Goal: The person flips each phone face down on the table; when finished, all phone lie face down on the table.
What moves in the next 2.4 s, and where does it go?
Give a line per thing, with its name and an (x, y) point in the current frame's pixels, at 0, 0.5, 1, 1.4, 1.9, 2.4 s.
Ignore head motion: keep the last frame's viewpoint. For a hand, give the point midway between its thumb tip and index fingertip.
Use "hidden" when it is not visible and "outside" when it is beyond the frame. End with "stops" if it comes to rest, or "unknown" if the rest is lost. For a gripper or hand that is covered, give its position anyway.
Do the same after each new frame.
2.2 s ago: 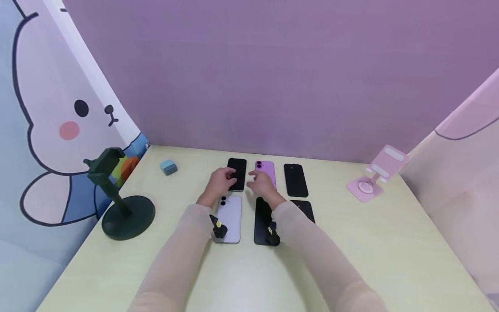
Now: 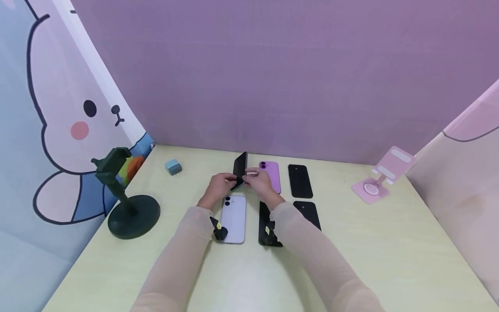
left hand: (235, 180) (238, 174) (240, 172) (239, 170) (238, 170) (231, 174)

